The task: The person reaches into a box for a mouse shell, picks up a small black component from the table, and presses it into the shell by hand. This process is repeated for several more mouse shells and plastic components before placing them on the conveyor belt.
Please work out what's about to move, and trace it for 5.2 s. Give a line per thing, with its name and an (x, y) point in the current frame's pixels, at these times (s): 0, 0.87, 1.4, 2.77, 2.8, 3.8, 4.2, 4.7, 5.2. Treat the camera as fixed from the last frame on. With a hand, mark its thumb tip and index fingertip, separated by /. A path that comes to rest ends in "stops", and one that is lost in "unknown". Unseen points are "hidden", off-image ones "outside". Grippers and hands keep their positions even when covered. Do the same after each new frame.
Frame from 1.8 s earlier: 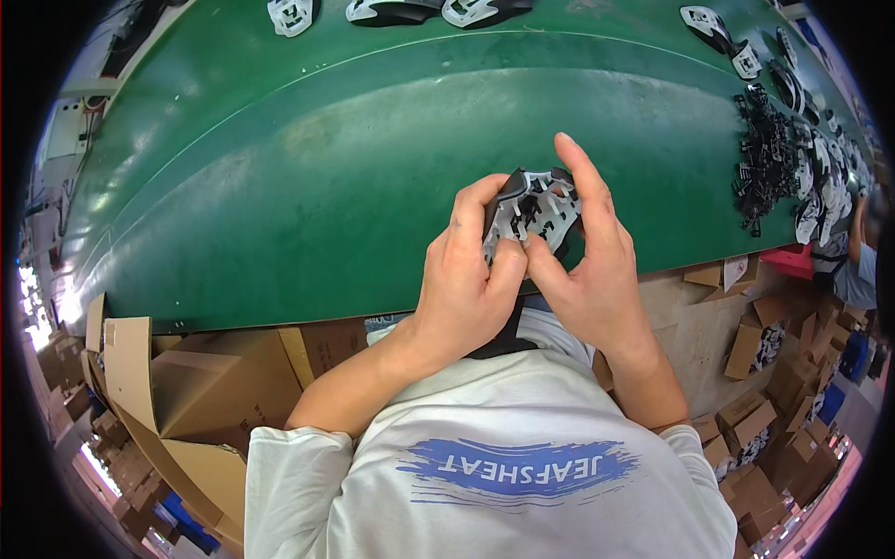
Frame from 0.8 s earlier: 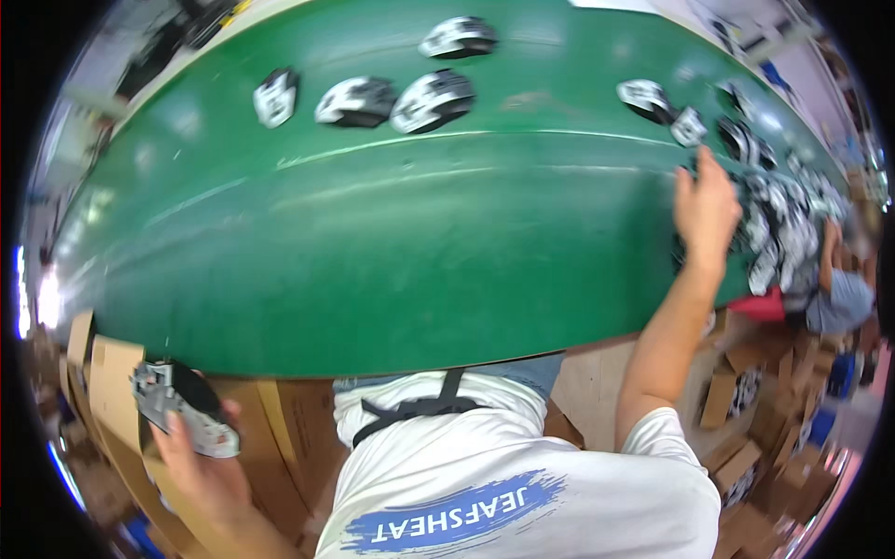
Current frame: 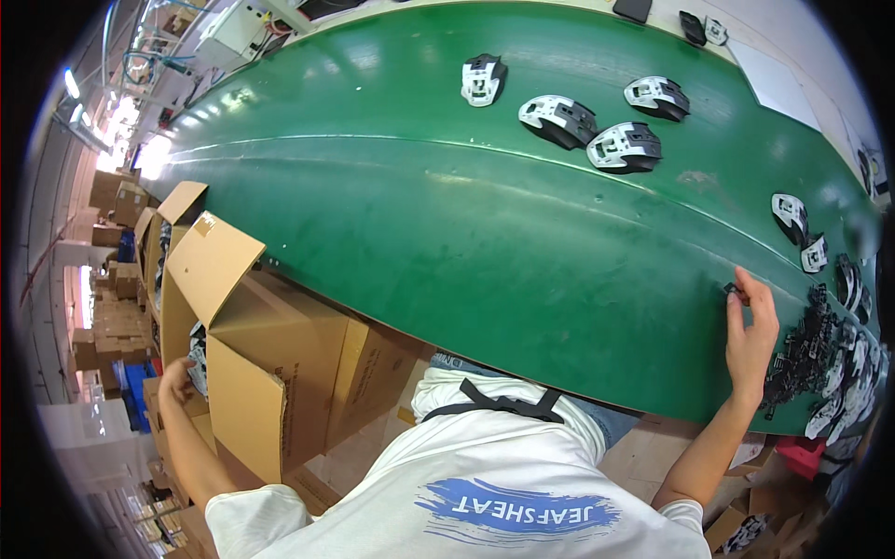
black and white mouse shell: (482, 78) (483, 84) (545, 79) (656, 305) (654, 304) (659, 337) (656, 334) (657, 322) (650, 309)
small black plastic component: (733, 291) (706, 347) (689, 336) (682, 325) (679, 329) (664, 328) (661, 331) (660, 322) (648, 306)
left hand: (190, 364)/(190, 366) (458, 92)/(482, 67) (519, 64)/(542, 66) (638, 299)/(664, 267) (635, 303)/(660, 260) (641, 369)/(667, 283) (642, 343)/(661, 285) (638, 337)/(654, 280) (624, 319)/(643, 266)
right hand: (738, 297)/(740, 270) (705, 352)/(710, 340) (691, 340)/(701, 318) (689, 334)/(704, 324) (685, 338)/(701, 327) (664, 341)/(679, 333) (660, 367)/(677, 331) (667, 347)/(706, 296) (648, 331)/(695, 284)

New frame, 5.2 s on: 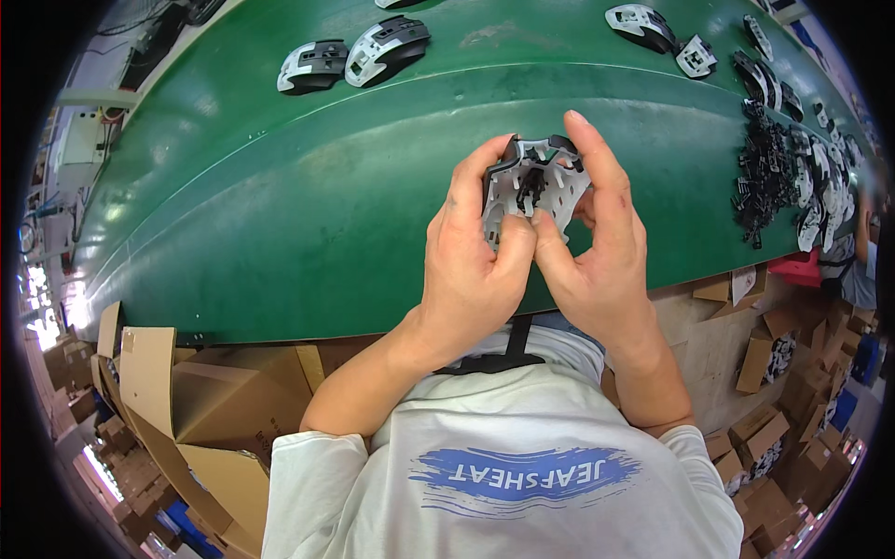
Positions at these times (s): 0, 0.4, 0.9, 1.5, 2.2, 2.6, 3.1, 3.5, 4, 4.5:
black and white mouse shell: (533, 189) (550, 181) (539, 219) (843, 262) (840, 232) (841, 225) (841, 225) hidden hidden hidden
black and white mouse shell: (312, 67) (312, 67) (312, 67) (312, 67) (312, 67) (312, 67) (312, 67) (312, 67) (255, 107) (282, 51)
left hand: (510, 214)/(503, 142) (526, 203)/(519, 138) (547, 246)/(545, 148) (672, 234)/(689, 208) (670, 246)/(677, 227) (663, 247)/(670, 224) (677, 248)/(695, 231) (610, 176)/(624, 162) (244, 134)/(258, 76) (244, 53)/(264, 34)
right hand: (549, 216)/(576, 130) (561, 207)/(590, 120) (599, 265)/(579, 160) (832, 260)/(837, 250) (846, 225)/(844, 239) (841, 231)/(844, 235) (790, 299)/(793, 298) (749, 250)/(757, 241) (627, 184)/(620, 165) (721, 204)/(735, 199)

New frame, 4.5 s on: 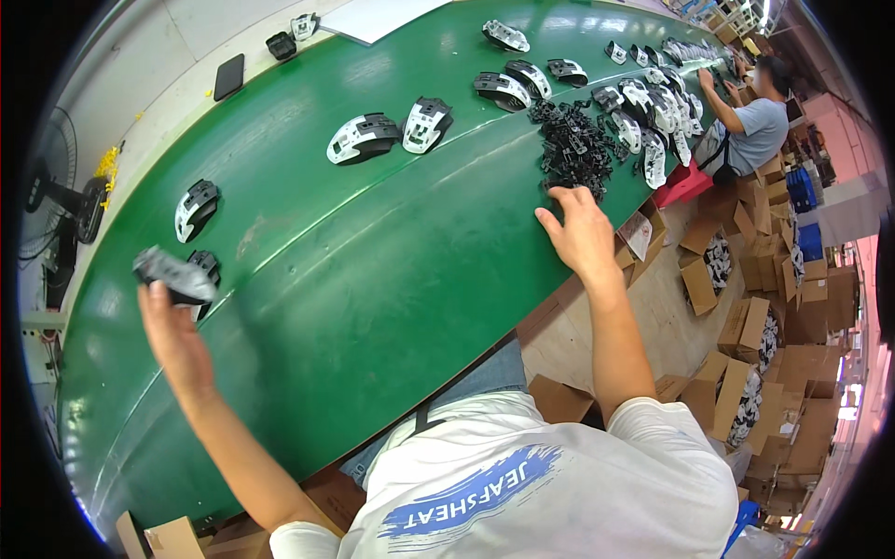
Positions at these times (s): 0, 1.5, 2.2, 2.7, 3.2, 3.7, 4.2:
black and white mouse shell: (175, 275) (372, 292) (366, 284) (347, 293) (367, 283) (372, 278) (366, 284)
left hand: (151, 287)/(156, 262) (341, 285)/(367, 249) (322, 282)/(355, 242) (301, 294)/(341, 265) (363, 300)/(354, 263) (364, 298)/(352, 268) (361, 296)/(346, 260)
right hand: (547, 213)/(559, 199) (369, 278)/(355, 249) (389, 278)/(376, 260) (365, 287)/(361, 240) (385, 300)/(373, 236) (382, 294)/(367, 232) (381, 286)/(363, 225)

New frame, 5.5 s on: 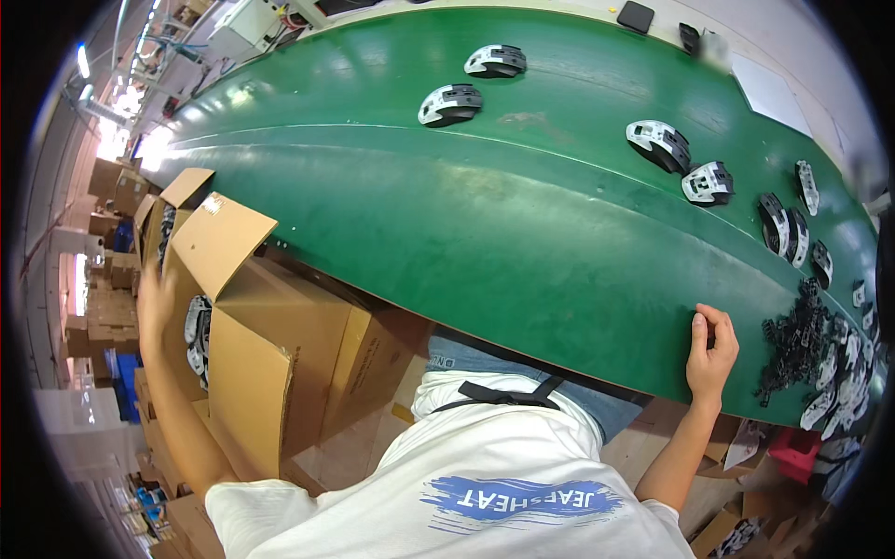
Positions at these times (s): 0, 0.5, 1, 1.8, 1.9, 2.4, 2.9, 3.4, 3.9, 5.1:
black and white mouse shell: (450, 105) (440, 99) (601, 226) (600, 285) (604, 288) (601, 288) (603, 297) (606, 308) (597, 293) (186, 301)
small black plastic component: hidden (695, 303) (667, 292) (611, 282) (615, 282) (613, 283) (610, 288) (612, 296) (600, 286) hidden
left hand: (168, 269)/(157, 252) (433, 109)/(438, 76) (563, 189)/(612, 204) (577, 252)/(622, 276) (583, 255)/(625, 272) (574, 258)/(620, 278) (578, 262)/(623, 282) (574, 266)/(628, 279) (579, 299)/(594, 267) (187, 307)/(181, 284)
right hand: (699, 318)/(701, 309) (685, 313)/(687, 304) (663, 299)/(671, 287) (619, 296)/(622, 292) (620, 294)/(622, 292) (618, 290)/(624, 285) (616, 297)/(622, 292) (633, 311)/(667, 267) (602, 313)/(635, 259) (761, 347)/(775, 339)

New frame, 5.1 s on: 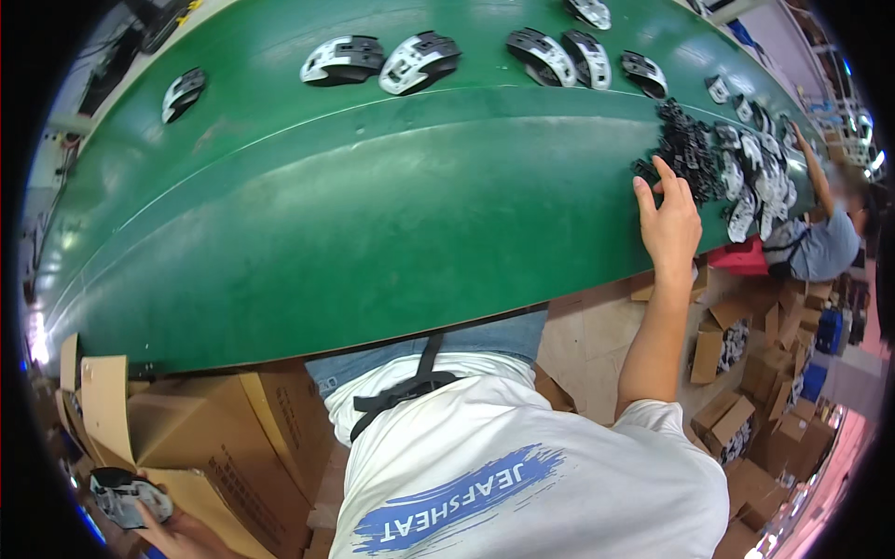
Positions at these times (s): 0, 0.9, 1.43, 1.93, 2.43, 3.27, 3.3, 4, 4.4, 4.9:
black and white mouse shell: (183, 94) (183, 94) (207, 79) (271, 71) (415, 233) (416, 226) (426, 216) (426, 232) (403, 250) (123, 509)
small black plastic component: (643, 170) (521, 220) (401, 247) (422, 256) (412, 228) (412, 224) (419, 215) (419, 232) (399, 245) hidden
left hand: (135, 500)/(119, 482) (171, 117)/(154, 78) (225, 70)/(202, 83) (234, 118)/(299, 60) (366, 224)/(392, 138) (350, 233)/(382, 165) (357, 238)/(381, 168) (402, 257)/(393, 202) (394, 271)/(379, 216) (110, 510)/(97, 496)
right hand: (644, 183)/(655, 168) (533, 225)/(537, 217) (418, 251)/(419, 239) (437, 259)/(437, 246) (423, 227)/(435, 224) (438, 248)/(445, 188) (443, 242)/(453, 181) (431, 254)/(436, 186) (419, 273)/(417, 183) (646, 155)/(652, 140)

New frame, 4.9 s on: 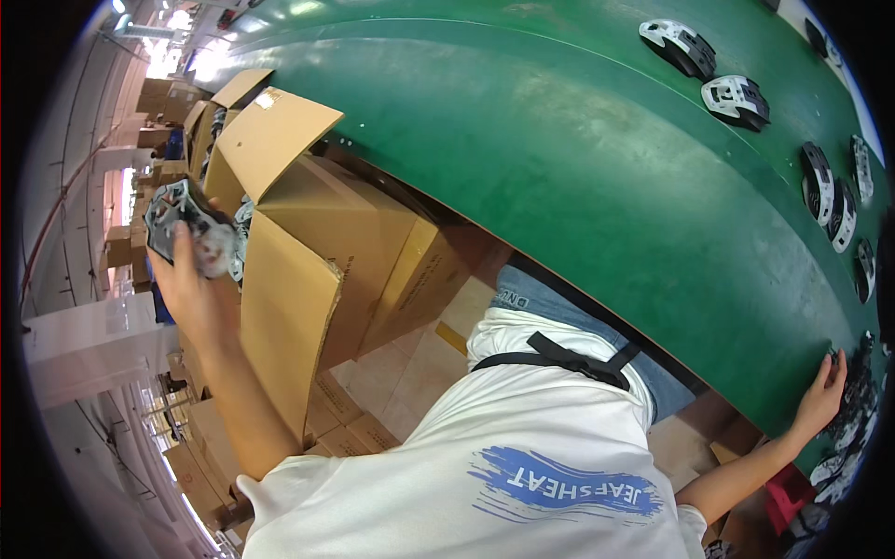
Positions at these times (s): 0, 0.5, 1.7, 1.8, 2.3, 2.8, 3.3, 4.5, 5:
black and white mouse shell: (677, 48) (677, 48) (732, 248) (730, 250) (723, 283) (720, 288) (714, 269) (219, 279) hidden
small black plastic component: (832, 354) hidden (749, 253) (742, 254) (730, 277) (729, 283) (717, 267) hidden hidden
small black plastic component: hidden hidden hidden hidden hidden hidden hidden (836, 342) (777, 309)
left hand: (176, 224)/(174, 201) (212, 197)/(207, 180) (703, 188)/(755, 225) (719, 205)/(753, 234) (718, 236)/(750, 255) (706, 306)/(726, 249) (694, 275)/(713, 235) (205, 263)/(207, 258) (660, 80)/(669, 29)
right hand: (831, 356)/(840, 349) (803, 327)/(808, 311) (752, 260)/(767, 266) (745, 264)/(759, 270) (733, 298)/(752, 285) (744, 300)/(771, 256) (706, 291)/(764, 254) (830, 349)/(839, 342) (775, 312)/(784, 293)

